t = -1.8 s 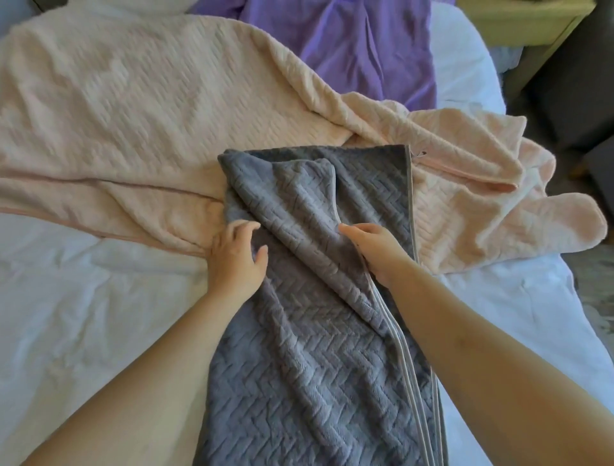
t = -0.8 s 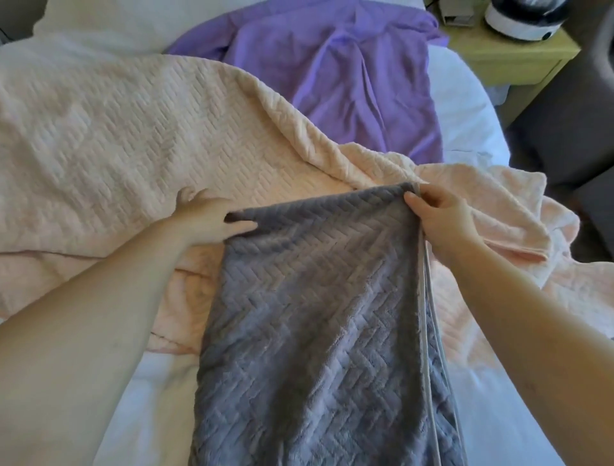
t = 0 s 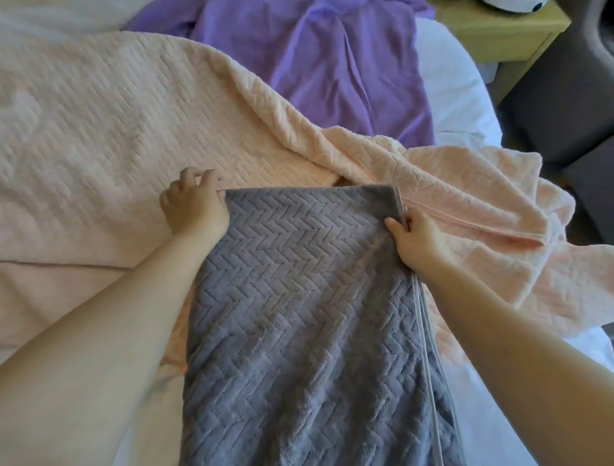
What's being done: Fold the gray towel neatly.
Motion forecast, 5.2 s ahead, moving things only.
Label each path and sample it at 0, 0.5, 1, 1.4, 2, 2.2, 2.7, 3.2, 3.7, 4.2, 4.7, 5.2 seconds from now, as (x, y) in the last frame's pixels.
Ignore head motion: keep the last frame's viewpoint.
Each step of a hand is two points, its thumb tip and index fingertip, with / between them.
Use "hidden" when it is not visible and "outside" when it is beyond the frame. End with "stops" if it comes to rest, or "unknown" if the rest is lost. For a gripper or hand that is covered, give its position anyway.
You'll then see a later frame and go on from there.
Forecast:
gray herringbone towel: (312, 341) (321, 368) (323, 450) outside outside outside outside outside hidden outside outside outside
left hand: (220, 190)/(218, 179) (297, 322)/(286, 281) outside/(245, 422) outside outside outside outside unknown
right hand: (388, 213)/(395, 224) (405, 347)/(419, 369) outside outside outside outside outside outside unknown

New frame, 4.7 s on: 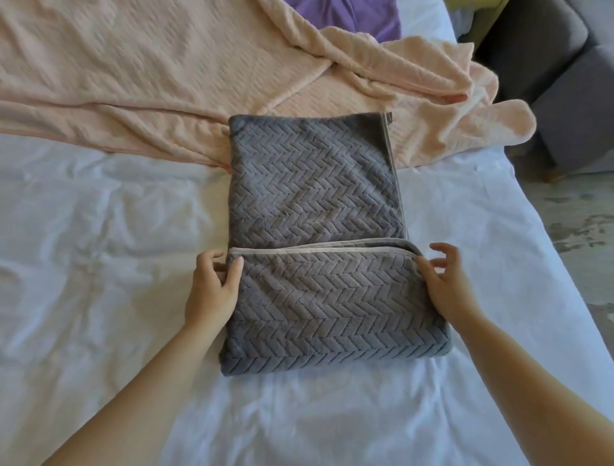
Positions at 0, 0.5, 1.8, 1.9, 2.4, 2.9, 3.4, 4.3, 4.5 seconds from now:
gray herringbone towel: (326, 250) (324, 246) (323, 250) (324, 250) (319, 245) (323, 247) (325, 230) (325, 175) (319, 177)
left hand: (240, 257)/(225, 256) (282, 253)/(276, 252) (236, 328)/(223, 333) (236, 328)/(218, 334) (313, 306)/(305, 271) (226, 323)/(242, 290) (244, 324)/(233, 274) (237, 160)/(230, 154) (242, 157)/(235, 158)
right hand: (418, 255)/(427, 248) (402, 251)/(403, 247) (422, 313)/(430, 321) (424, 321)/(435, 324) (352, 291)/(347, 261) (440, 311)/(415, 280) (428, 299)/(425, 265) (404, 162)/(409, 157) (391, 155)/(397, 162)

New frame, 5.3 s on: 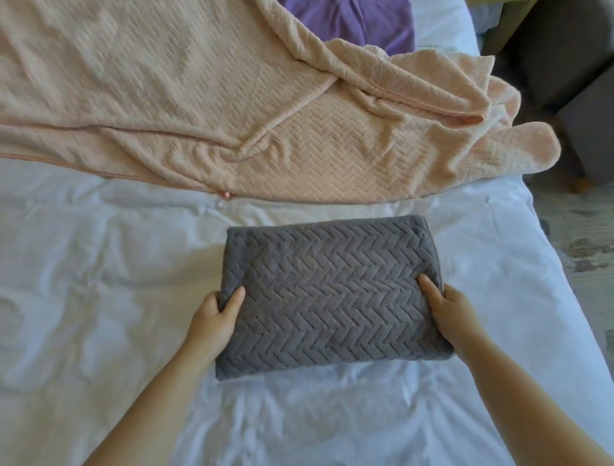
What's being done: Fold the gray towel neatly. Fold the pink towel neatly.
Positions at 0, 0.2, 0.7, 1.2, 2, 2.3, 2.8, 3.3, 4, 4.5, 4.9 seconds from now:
gray herringbone towel: (331, 293) (334, 302) (330, 296) (330, 296) (329, 300) (356, 333) (362, 336) (431, 362) (498, 404) (499, 395) (499, 395)
left hand: (243, 287)/(235, 297) (252, 289)/(231, 271) (304, 268)/(284, 235) (321, 298)/(309, 261) (251, 326)/(238, 329) (276, 370)/(244, 370) (315, 309)/(293, 295) (405, 372)/(364, 324) outside/(447, 463) (535, 464)/(505, 405) outside/(480, 434)
right hand: (418, 275)/(418, 298) (421, 276)/(447, 257) (351, 259)/(361, 226) (352, 285)/(362, 251) (404, 326)/(410, 332) (455, 326)/(477, 333) (389, 367)/(431, 343) (483, 419)/(511, 370) outside/(602, 457) (574, 457)/(578, 405) (582, 465)/(575, 428)

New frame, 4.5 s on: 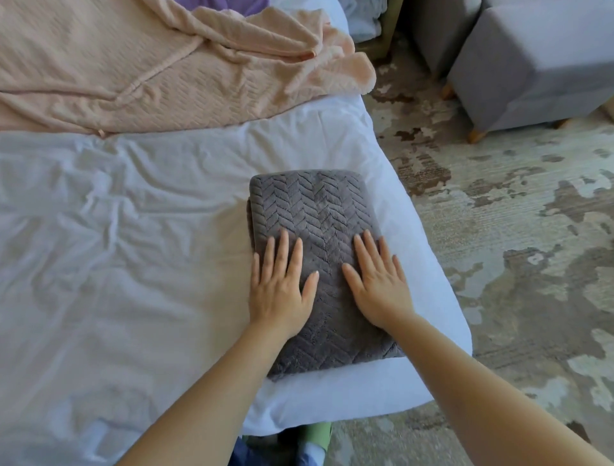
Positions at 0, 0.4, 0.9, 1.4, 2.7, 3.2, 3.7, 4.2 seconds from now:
pink herringbone towel: (139, 58) (139, 58) (139, 58) (139, 58) (41, 43) outside outside outside
left hand: (314, 272)/(297, 237) (290, 289)/(280, 262) (72, 236)/(67, 218) (16, 208)/(6, 188) outside unknown
right hand: (347, 265)/(357, 233) (353, 270)/(357, 251) (239, 215)/(234, 214) (124, 207)/(125, 203) outside unknown

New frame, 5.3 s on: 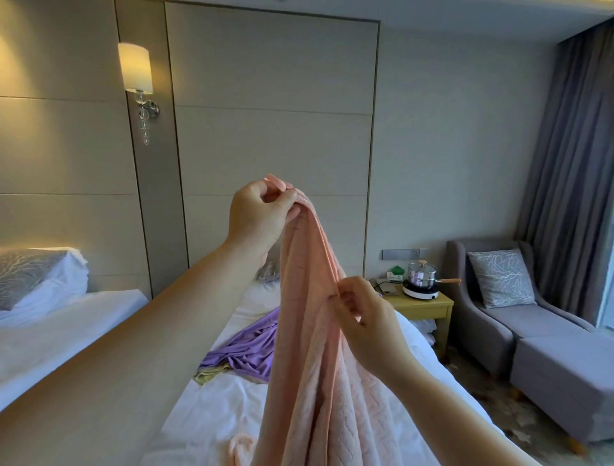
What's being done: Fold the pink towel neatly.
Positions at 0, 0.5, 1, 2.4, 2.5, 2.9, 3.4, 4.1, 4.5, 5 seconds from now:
pink herringbone towel: (317, 370) (321, 367) (313, 354) (335, 436) (330, 425) (308, 408) (284, 398) (281, 401) (307, 457) (336, 454)
left hand: (292, 190)/(291, 190) (296, 193)/(299, 191) (302, 176)/(300, 174) (340, 287)/(339, 296) (334, 268)/(331, 274) (299, 249)/(314, 247) (271, 242)/(287, 238) (220, 242)/(230, 238) (305, 369)/(305, 337) (324, 315)/(332, 322)
right hand: (332, 298)/(329, 298) (347, 312)/(352, 300) (347, 321)/(334, 317) (364, 368)/(373, 364) (365, 381)/(368, 374) (356, 347)/(342, 338) (338, 342)/(338, 344) (341, 385)/(349, 391) (336, 338)/(323, 344) (381, 357)/(381, 357)

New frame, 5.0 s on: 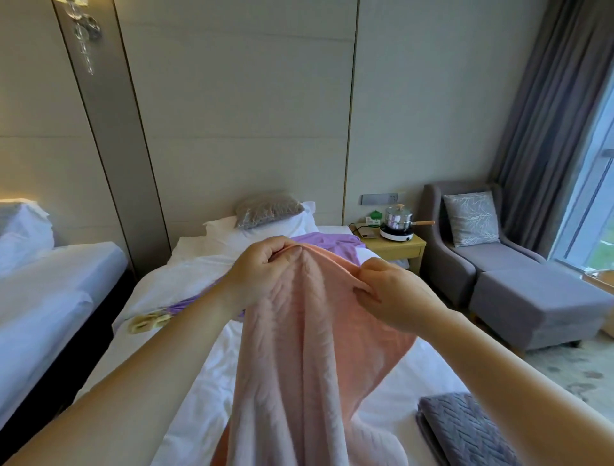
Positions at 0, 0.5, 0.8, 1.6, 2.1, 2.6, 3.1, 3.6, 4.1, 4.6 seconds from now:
pink herringbone towel: (312, 370) (294, 340) (300, 324) (315, 347) (312, 366) (311, 373) (306, 374) (320, 387) (327, 434) (292, 434)
left hand: (297, 247)/(306, 254) (273, 231)/(274, 237) (233, 200)/(236, 209) (320, 240)/(320, 228) (309, 253)/(326, 249) (314, 262)/(323, 248) (315, 257)/(326, 244) (308, 310)/(313, 308) (268, 392)/(268, 402) (255, 380)/(249, 385)
right hand: (354, 285)/(354, 285) (368, 206)/(370, 205) (338, 185)/(338, 178) (329, 241)/(329, 237) (325, 260)/(329, 263) (327, 267)/(322, 267) (323, 270)/(315, 260) (355, 233)/(346, 235) (339, 333)/(356, 342) (283, 336)/(291, 341)

